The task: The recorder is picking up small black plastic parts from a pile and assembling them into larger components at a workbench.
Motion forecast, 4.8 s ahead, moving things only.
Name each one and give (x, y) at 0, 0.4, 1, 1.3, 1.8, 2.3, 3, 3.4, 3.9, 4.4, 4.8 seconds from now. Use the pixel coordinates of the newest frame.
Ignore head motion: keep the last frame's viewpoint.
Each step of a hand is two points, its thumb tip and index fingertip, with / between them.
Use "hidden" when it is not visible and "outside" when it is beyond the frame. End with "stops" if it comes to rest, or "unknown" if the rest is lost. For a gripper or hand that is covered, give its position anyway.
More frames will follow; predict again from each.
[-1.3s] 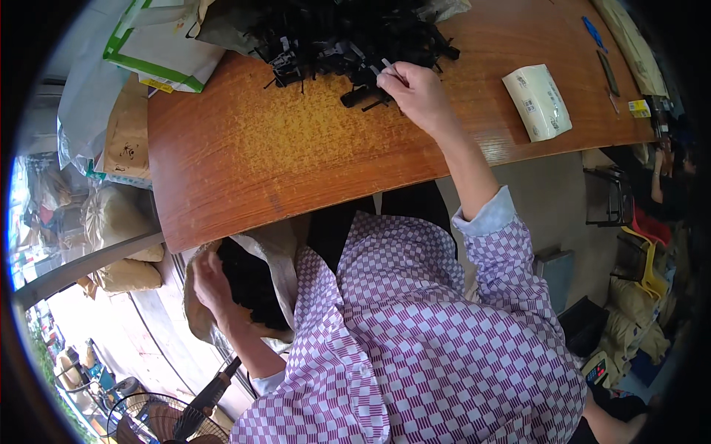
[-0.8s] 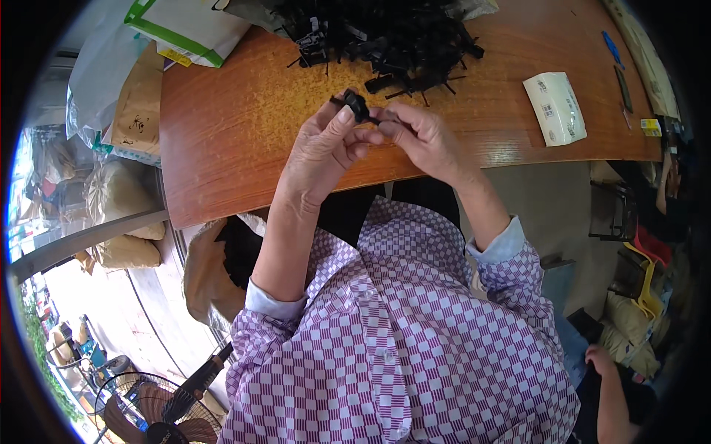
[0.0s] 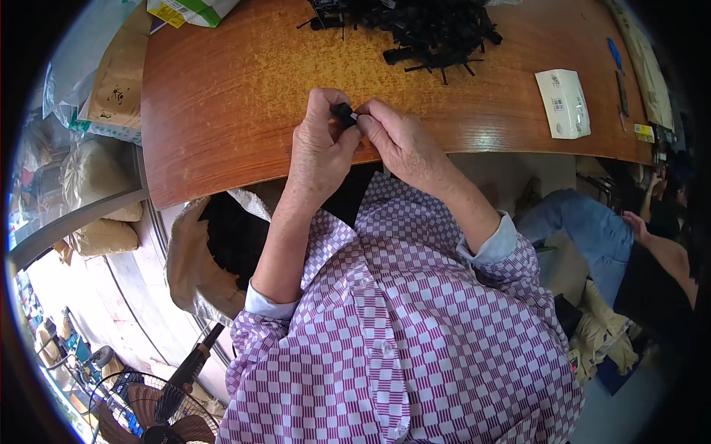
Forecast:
small metal trimming blade: (355, 117) (367, 109) (436, 106) (426, 107) (377, 116) (354, 113) (425, 77) (455, 64) hidden hidden hidden
small black plastic part: (343, 114) (356, 113) (388, 110) (403, 132) (365, 113) (350, 113) (377, 148) (378, 158) (369, 162) (362, 165) (356, 186)
small black plastic part: hidden hidden hidden hidden hidden hidden (429, 60) (427, 67) (454, 60) (397, 137) (377, 154)
left hand: (358, 126)/(343, 105) (359, 123)/(355, 100) (383, 104)/(392, 82) (401, 131)/(412, 104) (364, 127)/(368, 95) (349, 125)/(354, 95) (370, 116)/(379, 122) (384, 126)/(390, 123) (376, 127)/(383, 125) (381, 124)/(409, 118) (362, 150)/(389, 122)
right hand: (361, 122)/(365, 126) (366, 117)/(369, 125) (418, 114)/(405, 104) (410, 123)/(401, 120) (390, 111)/(364, 107) (358, 114)/(347, 106) (442, 65)/(446, 57) (435, 71)/(443, 68) (464, 76)/(470, 61) (413, 147)/(398, 117) (391, 150)/(374, 131)

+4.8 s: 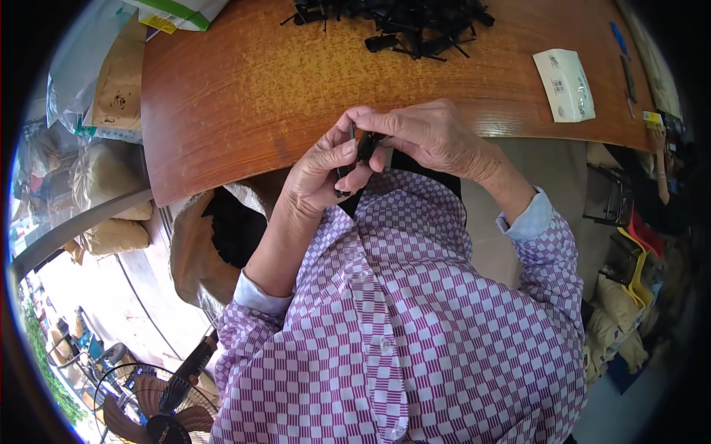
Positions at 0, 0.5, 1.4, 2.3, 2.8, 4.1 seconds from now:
small metal trimming blade: hidden hidden (366, 111) (400, 88) (380, 90) hidden
small black plastic part: (344, 178) hidden hidden (346, 152) hidden hidden
small black plastic part: (366, 144) (329, 116) (356, 114) (365, 110) (355, 113) hidden
left hand: (348, 141)/(377, 111) (351, 125)/(335, 101) (365, 125)/(362, 102) (356, 98)/(372, 80) (362, 122)/(364, 93) (206, 224)/(200, 211)
right hand: (381, 139)/(359, 121) (355, 122)/(352, 121) (371, 118)/(369, 123) (383, 99)/(375, 96) (363, 101)/(359, 96) (388, 52)/(394, 43)

